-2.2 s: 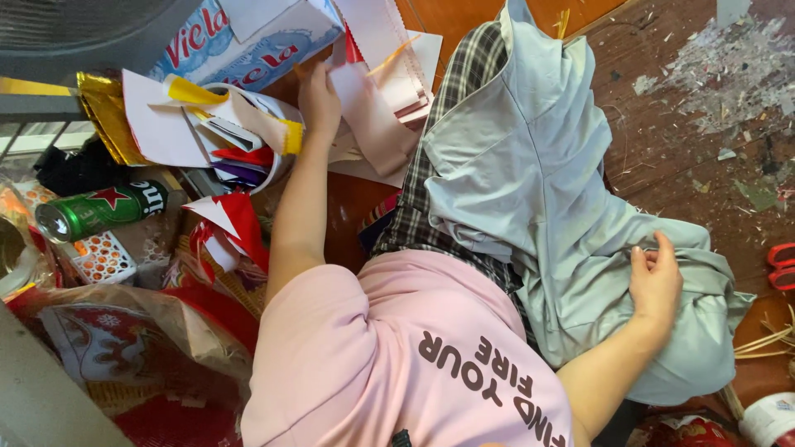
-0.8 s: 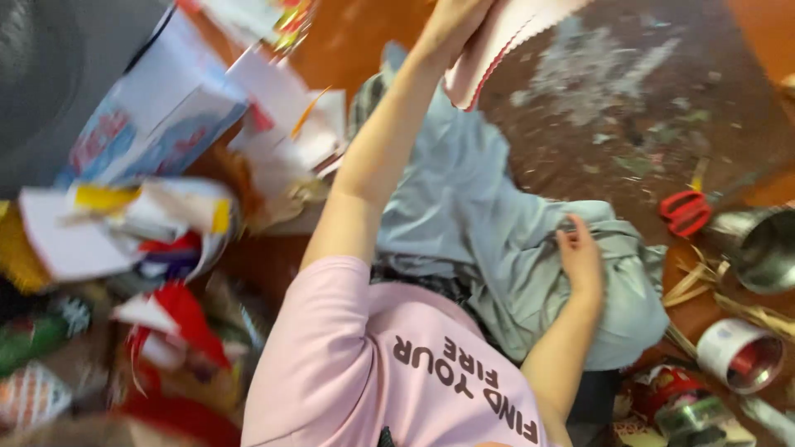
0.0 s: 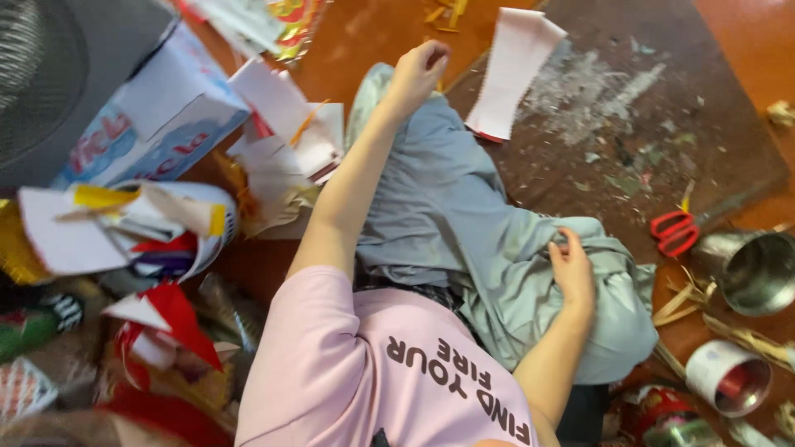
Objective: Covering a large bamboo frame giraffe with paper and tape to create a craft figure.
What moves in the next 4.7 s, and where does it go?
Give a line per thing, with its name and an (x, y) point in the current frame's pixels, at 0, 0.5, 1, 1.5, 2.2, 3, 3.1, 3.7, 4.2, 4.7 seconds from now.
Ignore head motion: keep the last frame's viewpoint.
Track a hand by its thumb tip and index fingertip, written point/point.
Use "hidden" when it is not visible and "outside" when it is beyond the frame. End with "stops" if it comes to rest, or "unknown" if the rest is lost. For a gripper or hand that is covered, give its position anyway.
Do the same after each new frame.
long white-backed paper strip with serrated edges: (317, 151) (317, 151) (317, 153) (282, 137) (437, 183) (557, 273) (587, 308) (564, 374) (564, 350) (564, 350)
left hand: (445, 59)/(446, 54) (304, 103)/(305, 100) (305, 152)/(301, 141) (242, 87)/(239, 81) (498, 278)/(519, 272) (431, 187)/(433, 178) (472, 205)/(467, 192) (531, 236)/(546, 224) (499, 105)/(490, 92) (517, 125)/(506, 81)
right hand: (549, 245)/(559, 228) (547, 244)/(557, 226) (546, 238)/(557, 219) (540, 244)/(551, 225) (463, 259)/(489, 226) (667, 351)/(645, 329) (698, 394)/(687, 378) outside (640, 252)/(658, 236) (597, 242)/(608, 233)

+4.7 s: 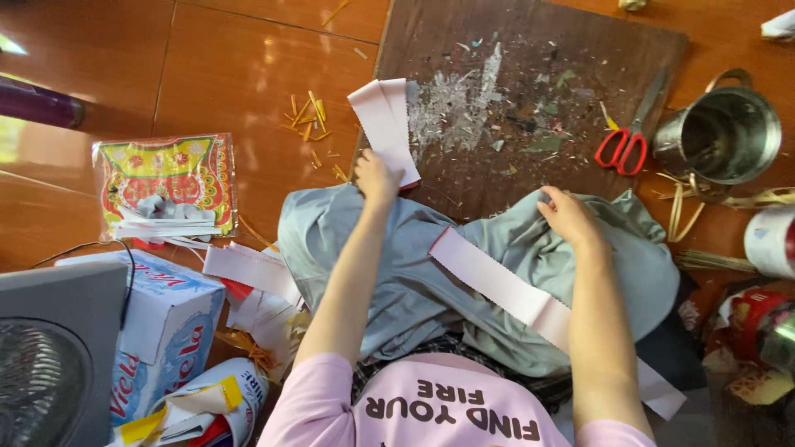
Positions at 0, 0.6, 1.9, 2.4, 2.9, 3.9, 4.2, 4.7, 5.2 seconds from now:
bundle of folded white-backed red paper strips: (386, 129) (439, 157) (752, 298) stops
paper-covered bamboo giraffe frame: outside outside outside (714, 4) (667, 29) (618, 129) (618, 126) (638, 139) (639, 133)
left hand: (403, 171)/(368, 152) (448, 182)/(445, 148) (475, 208)/(456, 160) (474, 210)/(458, 160) (484, 201)/(468, 154) (460, 186)/(460, 157) (467, 189)/(459, 169) (464, 184)/(457, 166) (471, 192)/(460, 161)
right hand: (538, 205)/(543, 188) (515, 210)/(521, 197) outside unknown

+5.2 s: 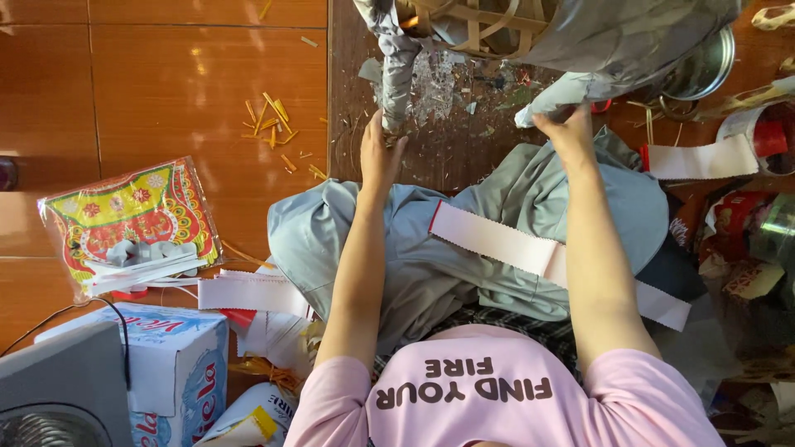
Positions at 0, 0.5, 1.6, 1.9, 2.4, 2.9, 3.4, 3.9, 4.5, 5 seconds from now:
paper-covered bamboo giraffe frame: (553, 31) outside (398, 48) (390, 58) (390, 3) (367, 41) stops
black paper sheet: hidden hidden (733, 291) (733, 291) (733, 291) (733, 291) (623, 250) (668, 288) (441, 252) (427, 265)
left hand: (405, 138)/(384, 107) (334, 127)/(310, 112) (361, 130)/(350, 113) (359, 106)/(393, 120) (364, 152)/(396, 150) (453, 300)/(450, 311) (477, 326)/(481, 309) (465, 319)/(464, 311) (407, 257)/(415, 208) (416, 236)/(422, 211)
right hand: (533, 115)/(566, 81) (489, 120)/(514, 93) outside outside outside outside (632, 259)/(637, 245) (714, 277)/(722, 268) (446, 263)/(452, 255) (472, 221)/(474, 232)

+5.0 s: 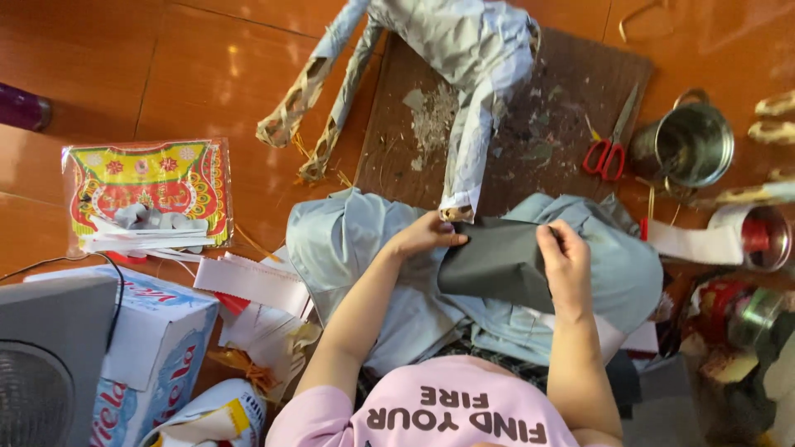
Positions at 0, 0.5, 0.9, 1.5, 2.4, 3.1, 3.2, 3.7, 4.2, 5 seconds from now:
paper-covered bamboo giraffe frame: (453, 35) (453, 35) (453, 35) (453, 35) (453, 35) (453, 35) (453, 35) (501, 109) (498, 119) (503, 113)
black paper sheet: (494, 262) (490, 231) (490, 221) (481, 221) (479, 194) (478, 199) (479, 200) (497, 210) (507, 202) (514, 198)
left hand: (465, 241)/(473, 218) (446, 203)/(453, 204) (427, 188)/(436, 190) (438, 198)/(458, 209) (464, 217)/(463, 198) (474, 206)/(473, 202) (473, 208)/(472, 199) (490, 182)/(482, 166) (494, 181)/(485, 166) (493, 184)/(488, 170)
right hand: (538, 229)/(536, 241) (540, 227)/(534, 212) (519, 234)/(517, 235) (519, 227)/(514, 225) (500, 196)/(505, 196) (494, 170)/(504, 157) (491, 166)/(506, 145) (487, 171)/(497, 150) (438, 276)/(444, 270) (493, 206)/(471, 194)

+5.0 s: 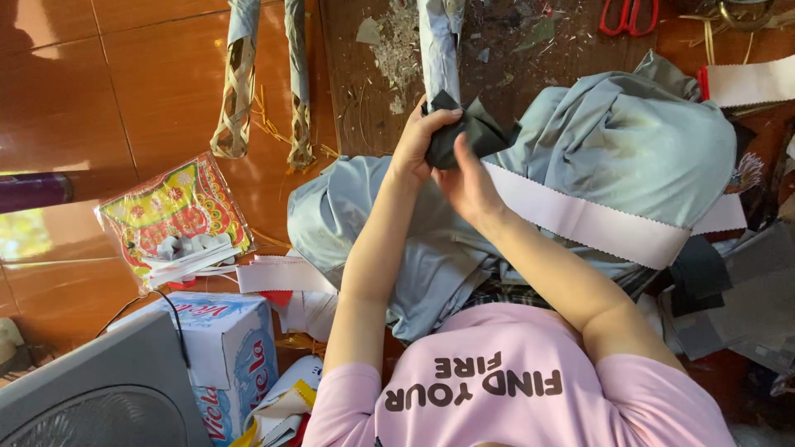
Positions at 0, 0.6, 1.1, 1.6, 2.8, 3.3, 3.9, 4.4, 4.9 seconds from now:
paper-covered bamboo giraffe frame: (439, 19) (439, 30) (435, 21) (440, 38) outside outside outside outside outside
black paper sheet: (465, 132) (453, 128) (451, 141) (445, 130) (444, 130) (455, 132) (468, 123) (466, 134) (463, 144)
long glossy red strip with white back: hidden hidden hidden hidden outside outside (624, 79) (575, 130) (569, 127)
left hand: (455, 112)/(450, 93) (449, 94)/(460, 85) (431, 97)/(463, 86) (460, 101)/(457, 101) (459, 99)/(465, 98) (473, 97)/(472, 109) (468, 85)/(478, 104) (429, 82)/(467, 78) (424, 107)/(438, 103)
right hand: (459, 139)/(438, 129) (466, 86)/(486, 59) (422, 61)/(462, 6) (490, 35)/(499, 13) outside outside (543, 65)/(552, 17) (460, 137)/(445, 106) (468, 145)/(459, 117)

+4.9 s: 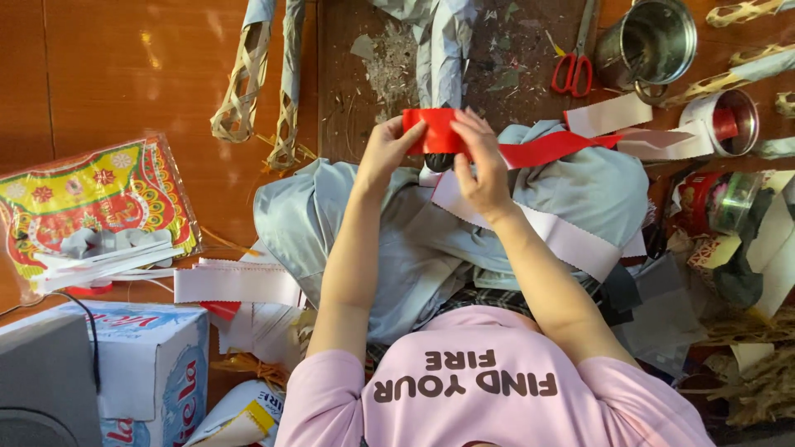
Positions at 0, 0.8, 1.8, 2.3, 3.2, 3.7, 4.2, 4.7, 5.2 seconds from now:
paper-covered bamboo giraffe frame: (429, 12) (429, 12) (444, 22) (448, 32) (424, 24) (408, 20) (412, 14) (406, 4) outside
black paper sheet: (439, 159) (439, 159) hidden hidden hidden hidden hidden (406, 170) hidden
long glossy red strip with white back: (540, 149) (553, 139) (516, 124) (520, 108) (447, 99) (491, 101) (474, 89) (375, 86) (510, 45)
left hand: (420, 121)/(429, 121) (430, 134)/(434, 135) (460, 152)/(444, 128) (463, 147)/(446, 119) (518, 60)/(540, 29) (432, 128)/(394, 101) (429, 132)/(390, 95) (382, 66)/(326, 21) (474, 90)/(488, 33)
right hand: (461, 155)/(455, 131) (490, 139)/(485, 133) (463, 130)/(465, 132) (438, 118)/(433, 128) (434, 127)/(444, 117) (437, 127)/(430, 125) (409, 91)/(402, 109) (404, 90)/(399, 85) (461, 83)/(488, 73)

